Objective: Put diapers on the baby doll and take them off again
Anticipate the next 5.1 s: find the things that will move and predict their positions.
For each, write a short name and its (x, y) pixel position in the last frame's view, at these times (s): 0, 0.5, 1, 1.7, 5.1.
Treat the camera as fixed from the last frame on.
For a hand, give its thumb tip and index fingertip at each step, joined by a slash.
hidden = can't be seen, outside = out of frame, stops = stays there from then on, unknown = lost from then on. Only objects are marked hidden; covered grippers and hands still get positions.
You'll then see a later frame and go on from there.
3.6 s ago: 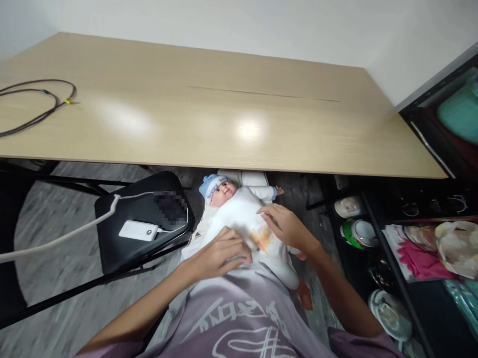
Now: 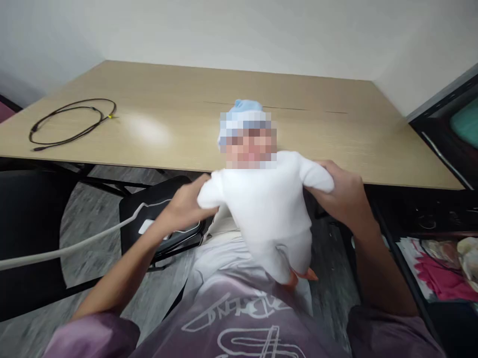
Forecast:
baby doll in white outfit: (267, 209) (263, 143) (258, 127) (255, 100) (256, 96)
left hand: (220, 206)/(216, 189) (232, 137)/(228, 132) (233, 120)/(220, 116) (235, 94)/(222, 91) unknown
right hand: (306, 181)/(306, 169) (287, 134)/(294, 128) (280, 122)/(287, 115) (272, 96)/(280, 90) unknown

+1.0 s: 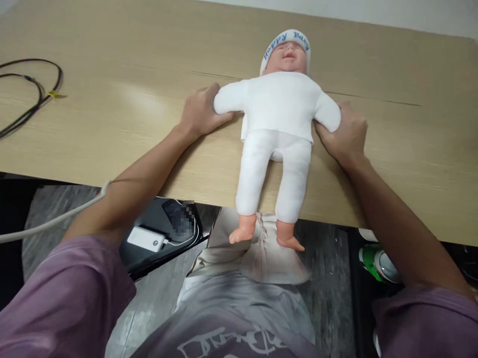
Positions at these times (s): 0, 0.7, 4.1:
baby doll in white outfit: (278, 124) (278, 71) (282, 67)
left hand: (240, 114)/(221, 102) (247, 63)/(227, 52) unknown
right hand: (314, 121)/(328, 108) (307, 69)/(322, 57) unknown

